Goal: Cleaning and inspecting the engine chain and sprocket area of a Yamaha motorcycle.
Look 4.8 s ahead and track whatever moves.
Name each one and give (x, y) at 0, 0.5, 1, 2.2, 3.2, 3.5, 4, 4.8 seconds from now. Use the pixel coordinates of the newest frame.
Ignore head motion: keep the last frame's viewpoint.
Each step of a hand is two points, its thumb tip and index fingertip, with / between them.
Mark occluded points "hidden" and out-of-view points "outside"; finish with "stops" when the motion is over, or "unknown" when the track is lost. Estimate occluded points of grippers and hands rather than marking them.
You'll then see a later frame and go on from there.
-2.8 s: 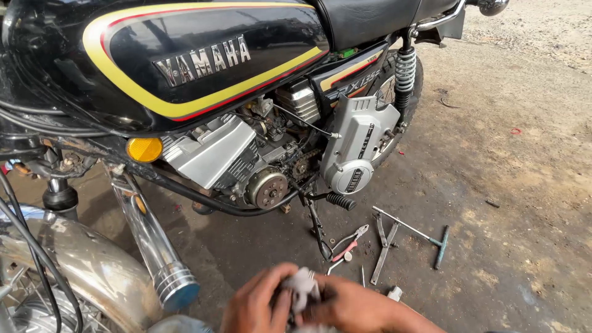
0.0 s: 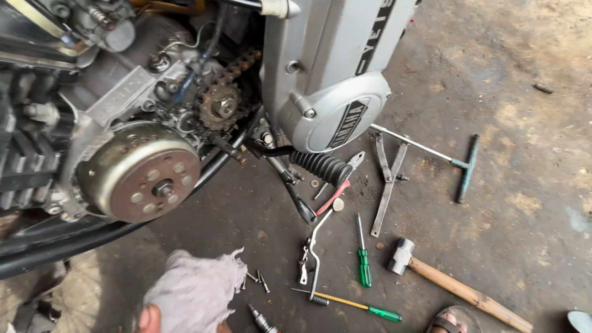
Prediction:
grey cloth rag: hidden (245, 286) (188, 298) outside outside outside outside outside
thin steel push rod: hidden hidden hidden hidden (258, 204) (244, 235) outside (200, 327)

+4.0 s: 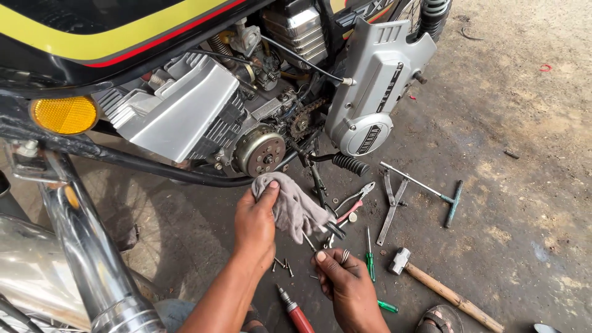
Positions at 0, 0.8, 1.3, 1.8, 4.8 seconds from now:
grey cloth rag: (294, 207) (323, 223) (324, 231) (328, 267) (303, 234)
thin steel push rod: (305, 237) (305, 197) (306, 192) (341, 219) (310, 193)
left hand: (279, 188)/(286, 188) (311, 206)/(323, 209) (316, 217)/(316, 220) (321, 249)/(312, 250) (303, 237)/(299, 230)
right hand: (322, 253)/(317, 261) (333, 248)/(329, 248) (316, 251)/(307, 247) (332, 221)/(324, 228) (324, 190)/(316, 194)

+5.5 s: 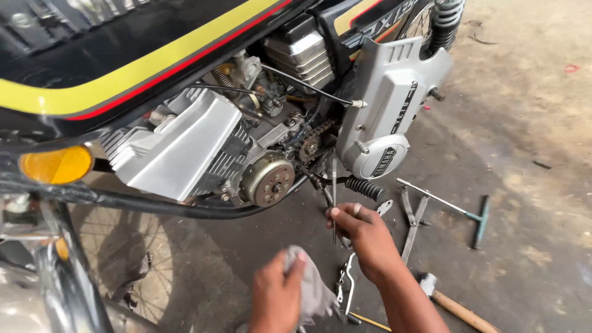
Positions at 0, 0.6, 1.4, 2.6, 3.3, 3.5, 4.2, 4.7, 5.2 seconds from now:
grey cloth rag: (313, 289) (265, 285) (282, 237) (316, 256) (308, 249) (325, 248) (307, 212) stops
thin steel push rod: (334, 199) (292, 289) (324, 273) hidden hidden hidden hidden hidden hidden
left hand: (307, 259)/(303, 265) (245, 236)/(255, 242) (273, 225)/(275, 226) (312, 244)/(319, 246) (306, 255)/(297, 237) (308, 262)/(301, 254) (306, 248)/(295, 234) (297, 239)/(289, 227) (301, 238)/(297, 227)
right hand: (342, 213)/(336, 218) (304, 308)/(306, 310) (331, 292)/(335, 292) (326, 270)/(320, 258) (325, 251)/(323, 237) (356, 231)/(355, 232) (321, 180)/(326, 173) (315, 177)/(328, 171) (316, 182)/(321, 176)

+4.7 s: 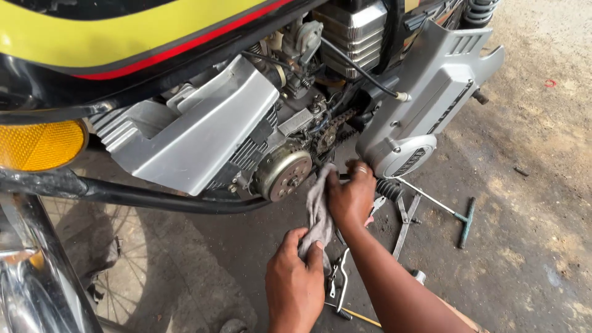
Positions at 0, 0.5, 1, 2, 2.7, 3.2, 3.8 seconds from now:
grey cloth rag: (319, 211) (323, 209) (322, 207) (330, 214) (334, 214) (346, 229) (330, 244)
left hand: (318, 240)/(306, 225) (325, 241)/(316, 226) (322, 236)/(315, 225) (332, 243)/(326, 226) (337, 243)/(332, 228) (335, 263)/(334, 254) (302, 259)/(300, 251)
right hand: (330, 168)/(343, 163) (329, 173)/(333, 166) (333, 165)/(336, 161) (318, 170)/(316, 158) (322, 175)/(313, 168) (339, 209)/(342, 206) (361, 225)/(357, 220)

